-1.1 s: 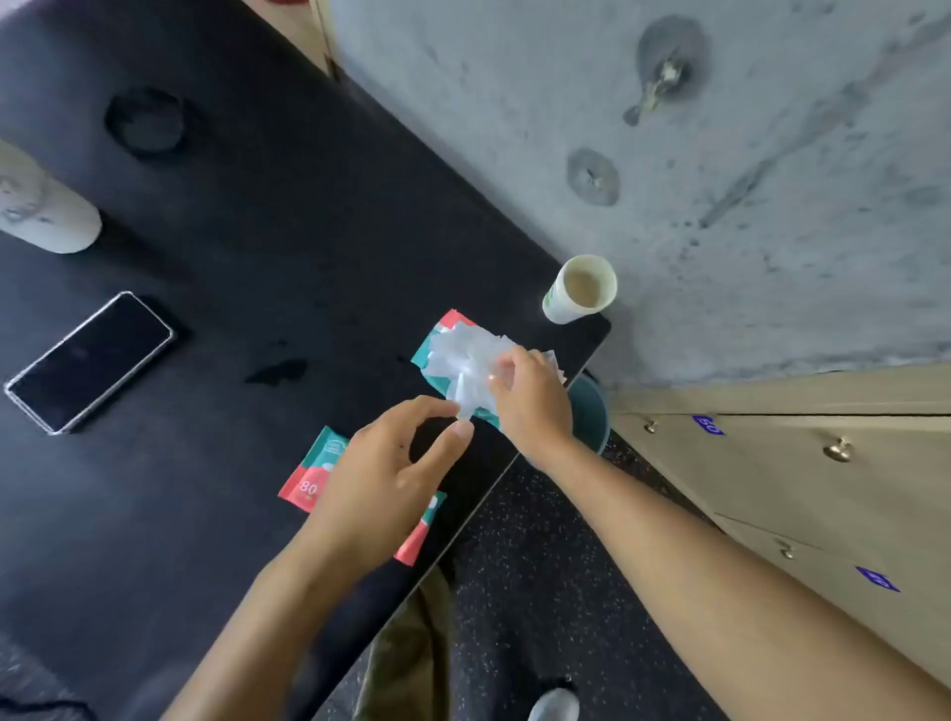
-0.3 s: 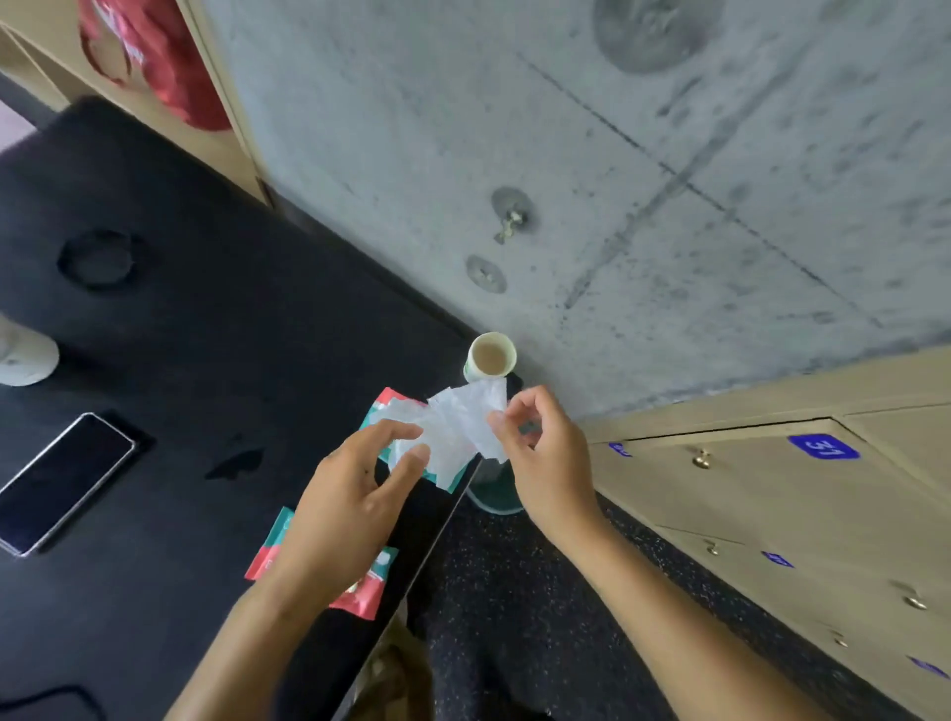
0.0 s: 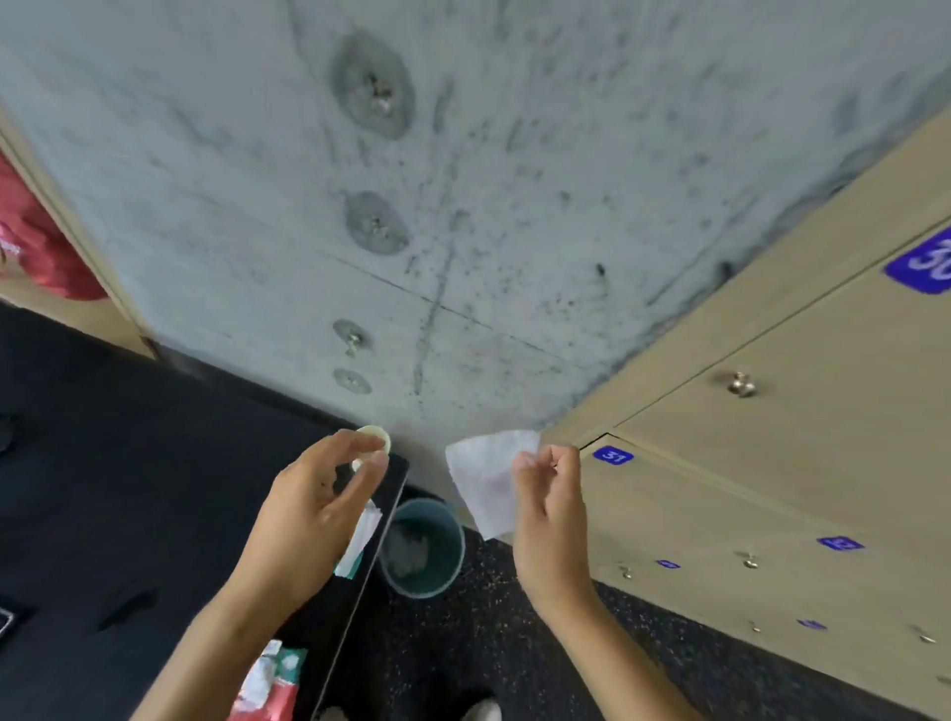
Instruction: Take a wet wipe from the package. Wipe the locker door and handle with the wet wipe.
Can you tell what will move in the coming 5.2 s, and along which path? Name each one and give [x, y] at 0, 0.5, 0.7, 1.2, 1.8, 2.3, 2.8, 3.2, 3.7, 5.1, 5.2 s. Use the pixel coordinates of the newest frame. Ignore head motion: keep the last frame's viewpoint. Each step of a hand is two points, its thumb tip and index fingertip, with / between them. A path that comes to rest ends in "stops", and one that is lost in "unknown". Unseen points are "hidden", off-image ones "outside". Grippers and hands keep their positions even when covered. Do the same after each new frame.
white wet wipe: [489, 476] [740, 442] [739, 401] [752, 388] outside outside outside outside outside outside outside
left hand: [382, 455]/[393, 443] [924, 260]/[923, 71] [898, 272]/[899, 87] [895, 270]/[932, 66] outside outside outside outside outside outside outside
right hand: [523, 457]/[526, 468] [765, 447]/[745, 435] [766, 412]/[742, 397] [777, 405]/[771, 387] outside outside outside outside outside outside outside

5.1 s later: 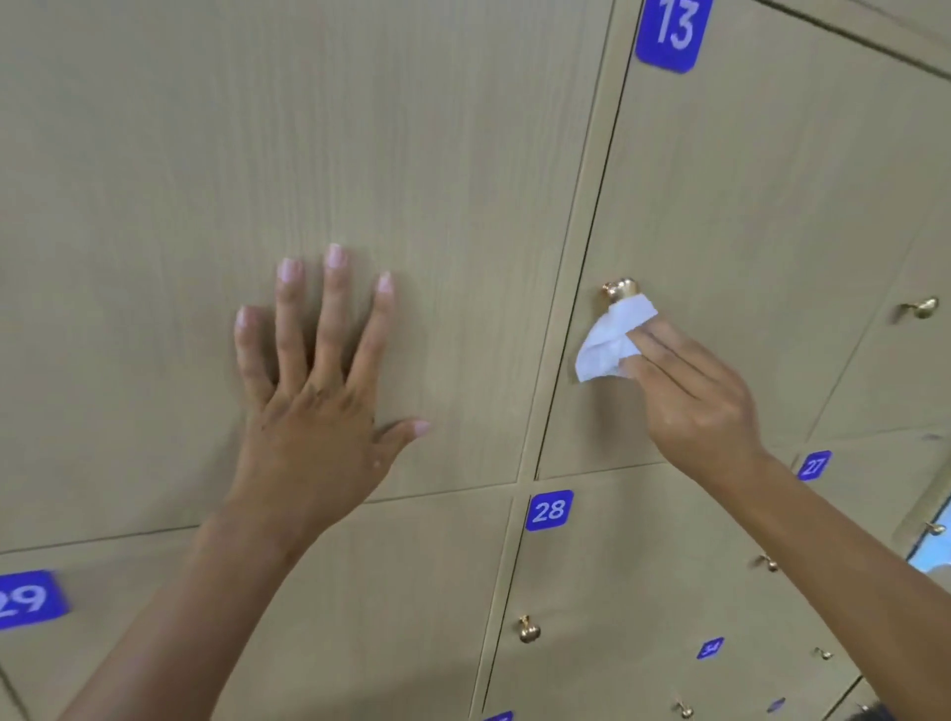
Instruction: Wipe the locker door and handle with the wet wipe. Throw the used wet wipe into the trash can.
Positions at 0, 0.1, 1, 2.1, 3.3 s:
white wet wipe: [612, 337] [609, 339] [536, 638] outside outside
left hand: [424, 416]/[373, 281] [425, 417]/[375, 281] [442, 414]/[372, 278] outside outside
right hand: [662, 348]/[636, 357] [666, 342]/[636, 352] [539, 658]/[536, 638] outside outside

